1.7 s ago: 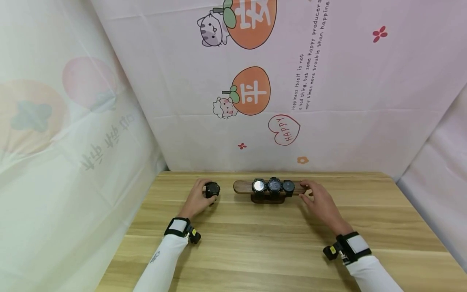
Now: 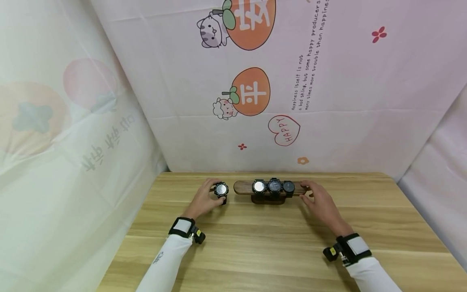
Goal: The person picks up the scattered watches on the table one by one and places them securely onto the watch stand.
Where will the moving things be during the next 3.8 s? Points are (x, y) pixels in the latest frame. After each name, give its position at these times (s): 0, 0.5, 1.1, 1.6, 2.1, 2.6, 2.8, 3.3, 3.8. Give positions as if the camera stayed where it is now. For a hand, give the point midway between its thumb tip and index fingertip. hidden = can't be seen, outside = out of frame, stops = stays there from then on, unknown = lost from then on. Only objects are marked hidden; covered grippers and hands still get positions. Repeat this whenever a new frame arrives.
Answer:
black round-faced digital watch: (221, 190) (224, 190) (227, 189) (230, 189) (232, 188) (234, 188) (235, 188) (237, 187) (240, 187)
left hand: (228, 190) (231, 190) (233, 189) (236, 189) (239, 188) (240, 187) (241, 187) (243, 187) (245, 186)

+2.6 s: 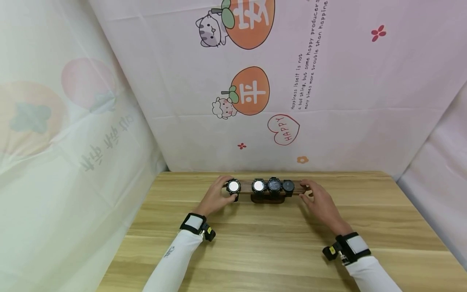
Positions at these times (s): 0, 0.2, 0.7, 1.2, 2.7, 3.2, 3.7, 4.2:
black round-faced digital watch: (233, 187) (235, 187) (237, 187) (240, 186) (244, 186) stops
left hand: (240, 187) (241, 187) (243, 186) (245, 186) (250, 186) stops

